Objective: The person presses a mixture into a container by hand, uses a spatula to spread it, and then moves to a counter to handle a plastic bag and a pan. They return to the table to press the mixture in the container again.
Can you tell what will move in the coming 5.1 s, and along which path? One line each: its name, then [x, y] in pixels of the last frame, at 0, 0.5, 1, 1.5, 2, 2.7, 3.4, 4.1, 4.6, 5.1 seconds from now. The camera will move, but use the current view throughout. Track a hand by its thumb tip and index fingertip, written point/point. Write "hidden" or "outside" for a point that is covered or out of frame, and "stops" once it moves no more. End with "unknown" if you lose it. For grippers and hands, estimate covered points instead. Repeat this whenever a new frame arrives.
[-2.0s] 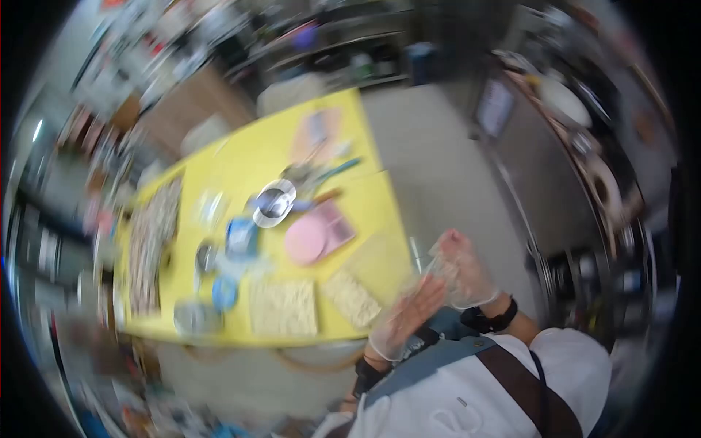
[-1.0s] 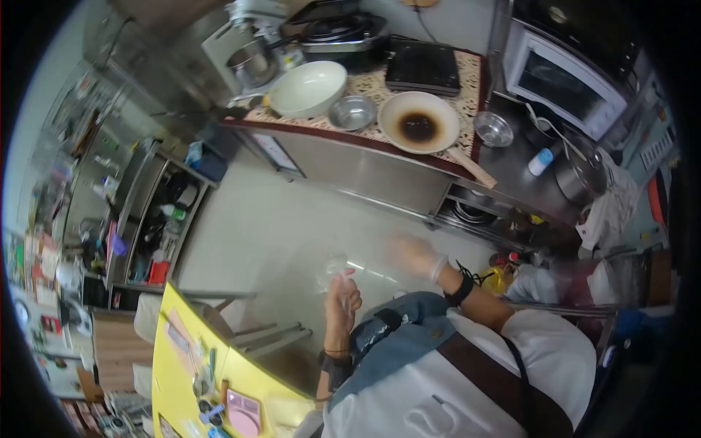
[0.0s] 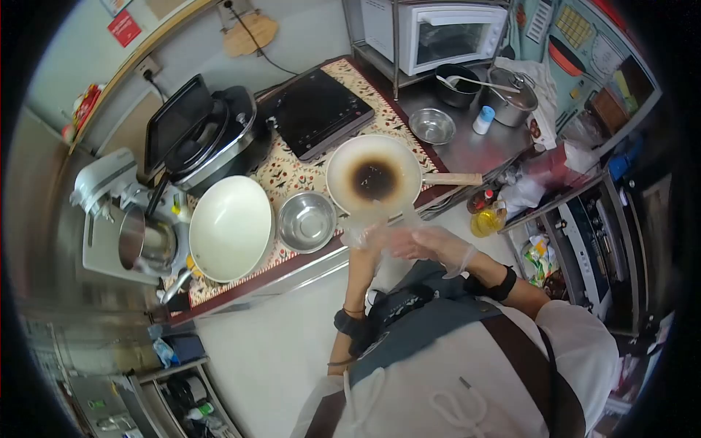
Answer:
clear plastic gloves: [367, 228] [350, 186] [365, 184] [362, 184] [338, 199] [379, 184] [376, 170] [401, 155] [386, 182] hidden
left hand: [382, 234]/[379, 224] [368, 181]/[365, 183] [388, 181]/[383, 185] [385, 178]/[382, 177] [356, 192]/[353, 199] [377, 175]/[391, 178] [353, 173]/[371, 169] [404, 149]/[416, 152] [348, 273]/[349, 259] outside
right hand: [410, 232]/[390, 233] [417, 164]/[393, 166] [402, 170]/[387, 164] [403, 147]/[383, 158] [393, 176]/[377, 180] [394, 195]/[378, 185] [393, 180]/[392, 170] [426, 158]/[419, 150] [414, 138]/[401, 127] [458, 371]/[433, 382]

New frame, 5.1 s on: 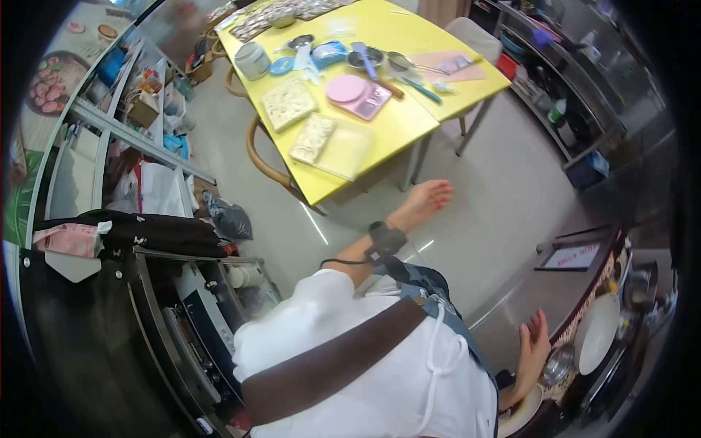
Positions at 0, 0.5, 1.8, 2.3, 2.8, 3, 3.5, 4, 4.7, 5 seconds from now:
left hand: [438, 181]/[447, 183] [270, 183]/[276, 181] [206, 158]/[205, 154] [210, 122]/[214, 101] [189, 101]/[200, 102] [176, 104]/[185, 101] [210, 101]/[217, 99] [237, 114]/[245, 112] [303, 185]/[314, 207] [392, 200]/[401, 221]
right hand: [525, 327]/[540, 310] [387, 165]/[390, 156] [265, 136]/[277, 124] [219, 96]/[205, 101] [179, 104]/[177, 112] [193, 111]/[201, 112] [209, 158]/[222, 163] [288, 264]/[298, 274] [365, 296]/[376, 298] [422, 280]/[432, 282]

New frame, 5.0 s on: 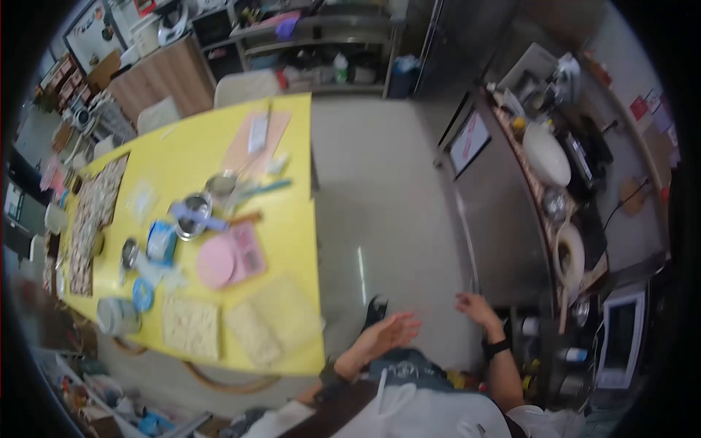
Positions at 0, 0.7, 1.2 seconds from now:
left hand: [395, 315]/[413, 314] [381, 146]/[382, 139] [397, 84]/[397, 82]
right hand: [453, 309]/[455, 300] [492, 117]/[495, 117] [485, 97]/[493, 98]

